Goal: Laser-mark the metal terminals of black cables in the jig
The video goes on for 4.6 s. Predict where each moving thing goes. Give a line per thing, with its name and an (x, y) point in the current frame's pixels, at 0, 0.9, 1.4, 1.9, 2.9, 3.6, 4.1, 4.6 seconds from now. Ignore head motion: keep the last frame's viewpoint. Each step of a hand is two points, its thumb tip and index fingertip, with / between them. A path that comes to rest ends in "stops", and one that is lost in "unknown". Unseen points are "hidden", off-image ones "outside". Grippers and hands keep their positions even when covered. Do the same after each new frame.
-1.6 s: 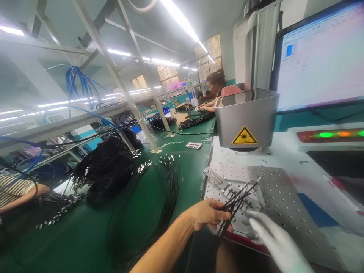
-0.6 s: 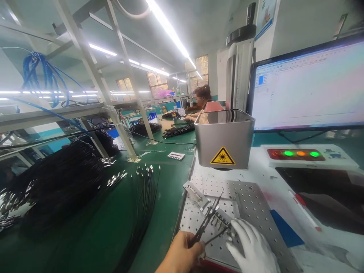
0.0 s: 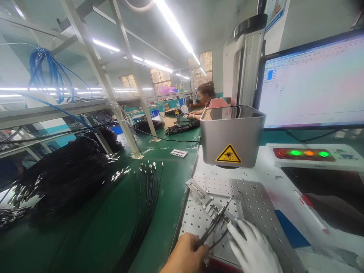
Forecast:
bunch of black cables with metal terminals: (209, 231) (197, 218) (207, 226) (209, 230) (211, 222) (215, 220) (214, 228) (205, 230)
left hand: (210, 248)/(201, 255) (198, 232)/(191, 238) (213, 239)/(202, 244) (211, 245)/(204, 248) (207, 231)/(202, 228) (217, 232)/(213, 228) (213, 219)/(208, 222) (193, 232)/(187, 233)
right hand: (233, 237)/(228, 225) (234, 236)/(228, 226) (233, 235)/(228, 224) (233, 235)/(228, 225) (231, 234)/(223, 222) (232, 234)/(224, 223) (229, 234)/(218, 221) (229, 233)/(219, 220)

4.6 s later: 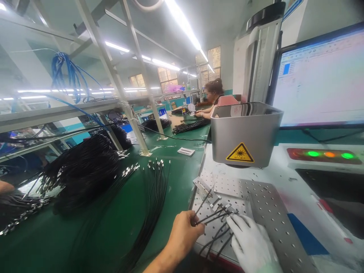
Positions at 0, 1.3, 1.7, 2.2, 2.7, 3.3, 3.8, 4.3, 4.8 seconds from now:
left hand: (201, 228)/(195, 229) (205, 245)/(198, 246) (203, 224)/(194, 227) (201, 219)/(194, 227) (202, 222)/(197, 229) (204, 226)/(197, 230) (207, 218)/(200, 224) (203, 213)/(201, 219) (202, 215)/(205, 218)
right hand: (238, 232)/(227, 219) (239, 233)/(226, 214) (239, 234)/(224, 215) (238, 233)/(223, 215) (237, 230)/(223, 215) (234, 223)/(219, 209) (235, 222)/(220, 210) (232, 223)/(220, 211) (231, 221)/(220, 212)

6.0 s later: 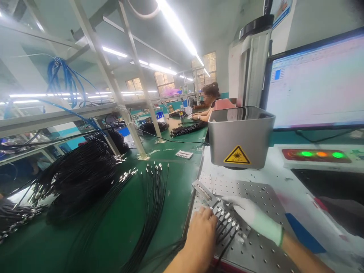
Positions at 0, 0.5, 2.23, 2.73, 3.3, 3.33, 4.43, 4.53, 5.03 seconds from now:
bunch of black cables with metal terminals: (222, 232) (229, 222) (230, 221) (227, 226) (214, 219) (214, 219) (211, 224) (211, 224) (209, 219)
left hand: (214, 227)/(217, 227) (228, 230)/(229, 222) (226, 232)/(231, 220) (217, 231)/(224, 234) (222, 238)/(232, 235) (223, 238)/(232, 236) (224, 237)/(227, 236) (225, 236)/(227, 237) (219, 231)/(223, 232)
right hand: (235, 206)/(223, 199) (233, 207)/(228, 206) unknown

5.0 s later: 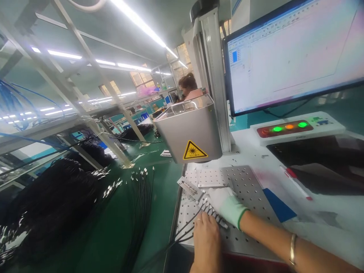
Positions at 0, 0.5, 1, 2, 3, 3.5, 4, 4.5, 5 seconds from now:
bunch of black cables with metal terminals: (196, 216) (195, 221) (197, 212) (208, 216) (211, 218) (204, 222) (209, 224) stops
left hand: (207, 225)/(211, 225) (207, 228)/(212, 225) (203, 222)/(207, 221) (200, 220)/(204, 217) (207, 223)/(209, 215) (191, 222)/(197, 217) (200, 223)/(202, 216) (191, 213)/(196, 210) (191, 216)/(197, 211)

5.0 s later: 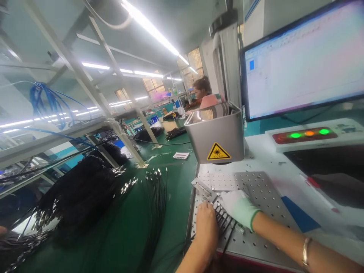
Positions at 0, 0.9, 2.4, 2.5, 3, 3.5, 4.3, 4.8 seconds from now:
bunch of black cables with metal terminals: (222, 222) (230, 222) (224, 221) (225, 220) (225, 220) (224, 221) (226, 223) (227, 228)
left hand: (206, 215)/(212, 211) (226, 224)/(231, 214) (212, 217)/(212, 215) (211, 218)/(212, 213) (215, 213)/(214, 218) (216, 210)/(215, 218) (218, 211)/(216, 219) (219, 211)/(218, 218)
right hand: (221, 198)/(225, 199) (222, 189)/(227, 195) (219, 194)/(224, 198) (219, 194)/(224, 198) (221, 194)/(223, 197) (222, 193)/(223, 197) (222, 195)/(224, 199) (223, 196)/(225, 199)

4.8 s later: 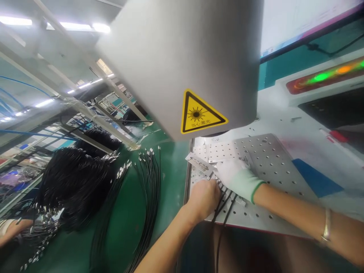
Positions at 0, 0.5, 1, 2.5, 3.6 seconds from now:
bunch of black cables with metal terminals: (224, 202) (223, 199) (226, 201) (217, 198) (222, 196)
left hand: (215, 186)/(214, 193) (214, 199)/(214, 195) (217, 200)/(219, 195) (204, 190)/(206, 192) (213, 195)/(221, 189)

